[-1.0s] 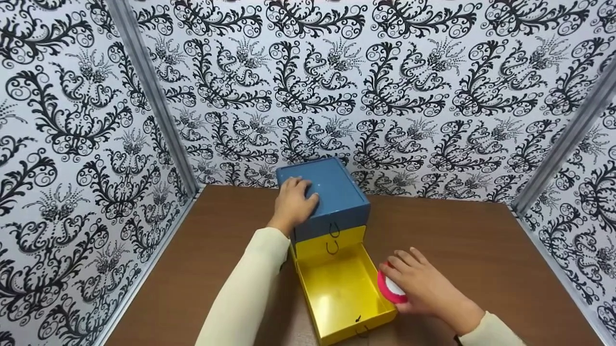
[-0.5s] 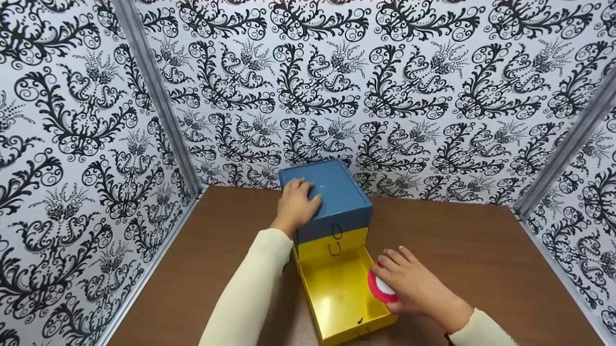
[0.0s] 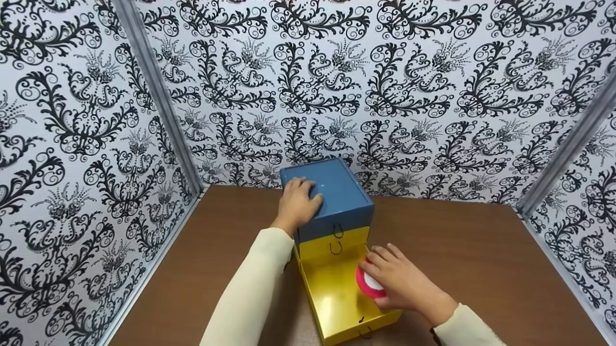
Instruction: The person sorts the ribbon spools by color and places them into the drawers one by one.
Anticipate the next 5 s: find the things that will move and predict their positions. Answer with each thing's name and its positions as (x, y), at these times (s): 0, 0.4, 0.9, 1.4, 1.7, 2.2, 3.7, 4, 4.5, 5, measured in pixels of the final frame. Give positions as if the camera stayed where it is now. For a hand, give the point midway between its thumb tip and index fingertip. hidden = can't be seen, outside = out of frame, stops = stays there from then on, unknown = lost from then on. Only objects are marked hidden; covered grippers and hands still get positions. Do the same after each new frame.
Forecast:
pink-red ribbon spool with white center: (372, 281) (364, 279) (357, 281) (348, 285) stops
right hand: (367, 284) (360, 281) (352, 284) (343, 290) (342, 291) (342, 293) (400, 309) (406, 322) (383, 342) (368, 345)

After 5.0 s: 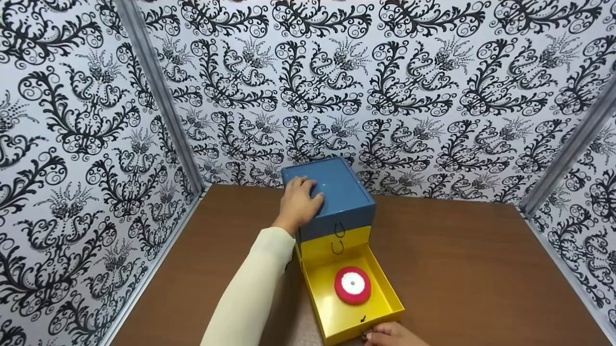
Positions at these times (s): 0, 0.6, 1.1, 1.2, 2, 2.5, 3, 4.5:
pink-red ribbon spool with white center: (352, 284) (350, 283) (347, 278) (347, 278) (344, 268) (341, 261) (338, 256) hidden
yellow cardboard drawer: (350, 297) (349, 296) (348, 291) (347, 290) (345, 283) (343, 277) (340, 272) (334, 259)
right hand: (370, 345) (364, 344) (356, 335) (354, 334) (349, 320) (346, 308) (342, 296) (333, 271)

